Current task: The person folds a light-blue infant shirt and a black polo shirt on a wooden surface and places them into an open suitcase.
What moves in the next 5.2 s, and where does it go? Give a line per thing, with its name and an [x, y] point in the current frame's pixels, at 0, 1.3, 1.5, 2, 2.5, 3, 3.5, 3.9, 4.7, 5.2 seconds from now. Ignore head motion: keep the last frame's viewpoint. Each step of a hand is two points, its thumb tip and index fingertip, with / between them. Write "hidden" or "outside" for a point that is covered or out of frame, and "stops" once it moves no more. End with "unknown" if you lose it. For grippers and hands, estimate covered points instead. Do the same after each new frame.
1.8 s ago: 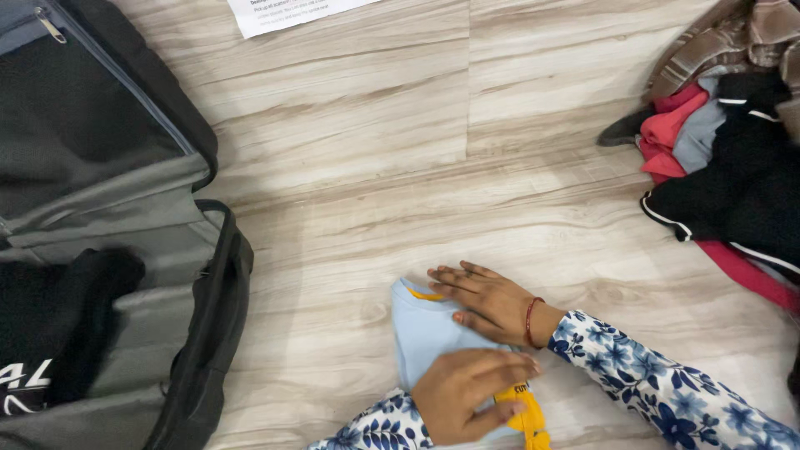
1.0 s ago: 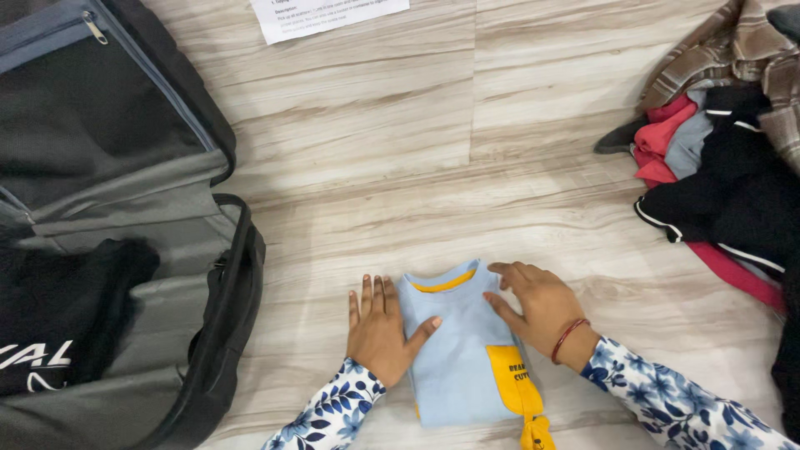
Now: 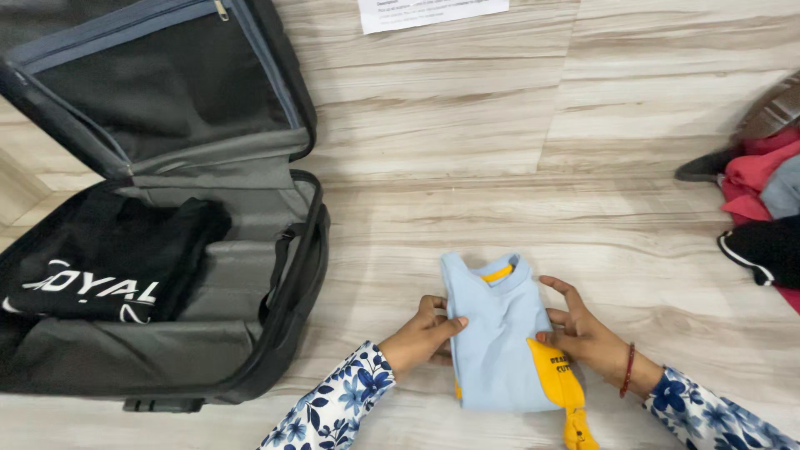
light-blue infant shirt with yellow pocket: [502, 337] [243, 250] [239, 245] [238, 250] [245, 252] [241, 255] [243, 259] [241, 257] [252, 261] [252, 261]
left hand: [464, 321]/[447, 304] [208, 257]/[226, 212] [201, 253]/[211, 206] [258, 244]/[253, 212] [213, 248]/[185, 247] [228, 252]/[194, 230] [256, 279]/[238, 226] [260, 235]/[251, 206] [592, 316]/[603, 277] [614, 349]/[639, 291]
right hand: [537, 341]/[533, 284] [253, 282]/[262, 252] [254, 275]/[265, 245] [273, 281]/[261, 249] [274, 276]/[246, 264] [273, 260]/[249, 235] [282, 249]/[266, 212] [342, 251]/[321, 230] [560, 300]/[548, 267] [661, 263]/[657, 245]

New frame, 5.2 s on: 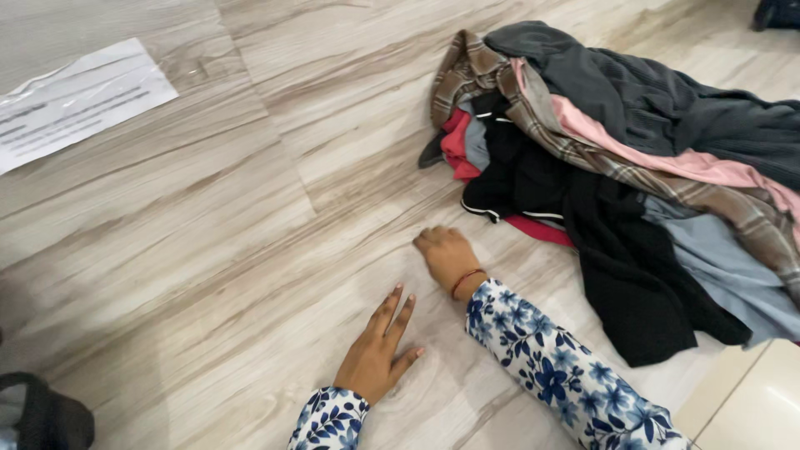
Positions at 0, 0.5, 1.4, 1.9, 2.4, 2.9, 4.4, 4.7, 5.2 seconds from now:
black polo shirt with white trim: [598, 238] [623, 234] [493, 305] [324, 351] [216, 438] [329, 424] [261, 400] [245, 418] [267, 430]
left hand: [422, 351]/[411, 295] [420, 346]/[412, 304] [268, 312]/[252, 302] [51, 374]/[63, 361] [66, 159]/[86, 133] [318, 379]/[294, 338] [250, 357]/[239, 322] [253, 357]/[264, 338] [257, 354]/[248, 350]
right hand: [427, 254]/[417, 242] [524, 191]/[526, 185] [369, 405]/[326, 331] [372, 419]/[371, 392] outside/[376, 439] [457, 355]/[445, 323] [285, 265]/[298, 262] [264, 282]/[262, 269] [292, 372]/[307, 355]

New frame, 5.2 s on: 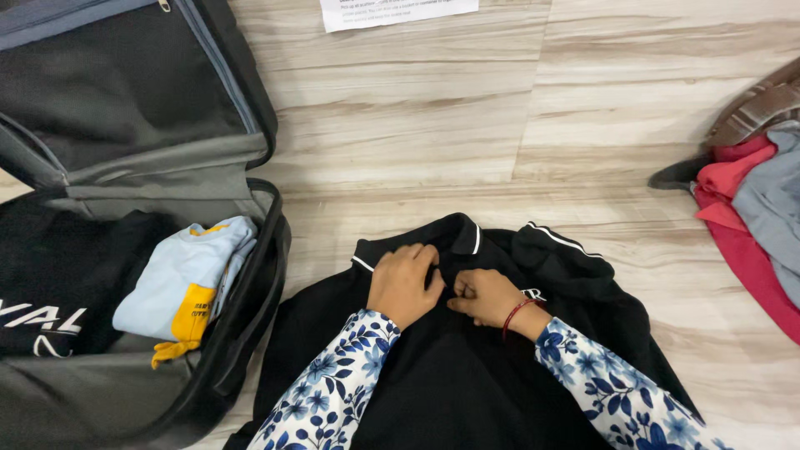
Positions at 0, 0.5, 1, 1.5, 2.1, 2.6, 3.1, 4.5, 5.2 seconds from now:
left hand: [436, 277]/[430, 269] [448, 301]/[432, 296] [445, 282]/[446, 282] [446, 285]/[446, 285] [448, 278]/[443, 284] [443, 285]/[439, 280] [443, 285]/[438, 282] [448, 282]/[446, 256] [408, 261]/[408, 245]
right hand: [448, 309]/[466, 304] [466, 296]/[461, 290] [457, 282]/[459, 275] [455, 282]/[459, 274] [450, 291]/[453, 276] [452, 283]/[453, 276] [452, 281]/[454, 278] [458, 293]/[447, 269] [481, 263]/[493, 230]

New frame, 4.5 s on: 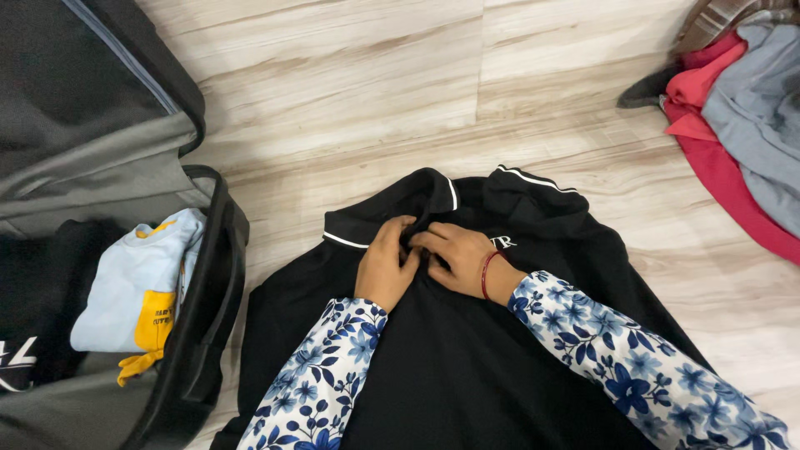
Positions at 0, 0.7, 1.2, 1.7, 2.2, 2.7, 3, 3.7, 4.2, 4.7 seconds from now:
left hand: [419, 250]/[413, 222] [375, 232]/[372, 215] [396, 229]/[384, 225] [425, 227]/[417, 230] [420, 231]/[414, 234] [420, 238]/[416, 214] [420, 240]/[428, 214] [422, 245]/[423, 229] [398, 238]/[395, 200] [420, 262]/[402, 217]
right hand: [431, 259]/[415, 236] [452, 223]/[461, 185] [446, 222]/[445, 210] [432, 240]/[430, 216] [428, 243]/[431, 214] [428, 247]/[428, 219] [428, 248]/[434, 221] [432, 249]/[434, 236] [440, 234]/[439, 225] [445, 256]/[444, 210]

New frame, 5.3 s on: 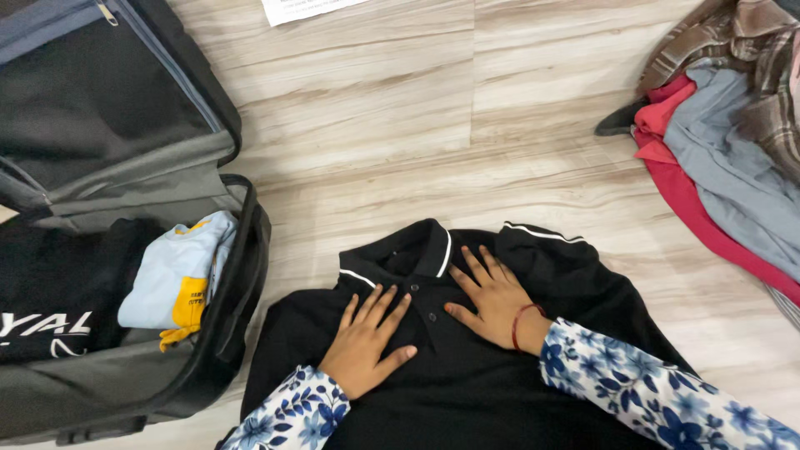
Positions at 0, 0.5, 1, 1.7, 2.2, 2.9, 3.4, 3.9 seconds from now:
black polo shirt with white trim: [452, 363] [469, 378] [510, 321] outside [525, 314] [481, 248] [479, 260] [502, 247]
left hand: [414, 351]/[406, 296] [328, 378]/[311, 328] [412, 182]/[402, 183] [492, 42]/[504, 18] [370, 193]/[352, 170] [437, 227]/[422, 198] [415, 373]/[414, 342] [310, 302]/[299, 275]
right hand: [450, 309]/[452, 266] [532, 305]/[522, 240] [615, 193]/[599, 200] outside [536, 300]/[517, 272] [563, 208]/[582, 186] [689, 353]/[669, 288] outside

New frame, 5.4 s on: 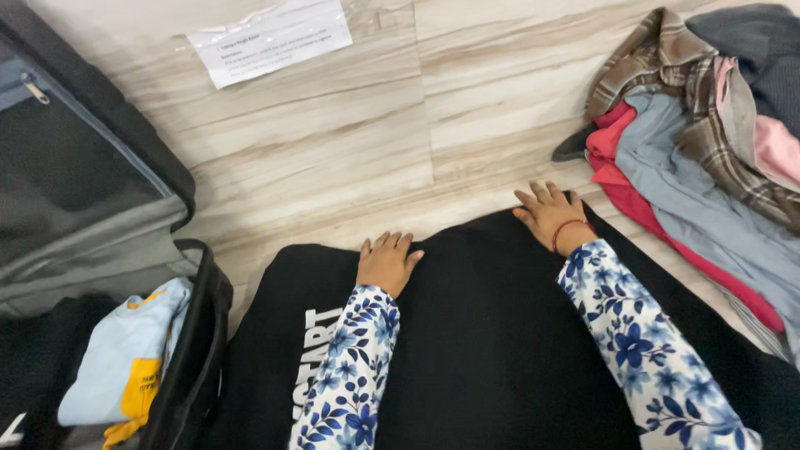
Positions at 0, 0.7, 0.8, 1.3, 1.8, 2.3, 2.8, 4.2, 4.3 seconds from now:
black polo shirt with white trim: [469, 350] [470, 347] [469, 348] [466, 356] [466, 349] [469, 345] [459, 341] [457, 331] [458, 333]
left hand: [422, 250]/[409, 233] [362, 261]/[361, 251] [398, 285]/[389, 275] [347, 297]/[336, 288] [360, 258]/[333, 230] [369, 289]/[330, 263] [370, 266]/[341, 243] [363, 266]/[336, 242] [362, 262]/[335, 240]
right hand: [515, 214]/[517, 190] [570, 188]/[574, 186] [565, 189]/[570, 181] [552, 221]/[547, 206] [537, 213]/[537, 186] [551, 201]/[552, 184] [549, 198]/[555, 197] [500, 217]/[515, 191] [494, 216]/[509, 190]

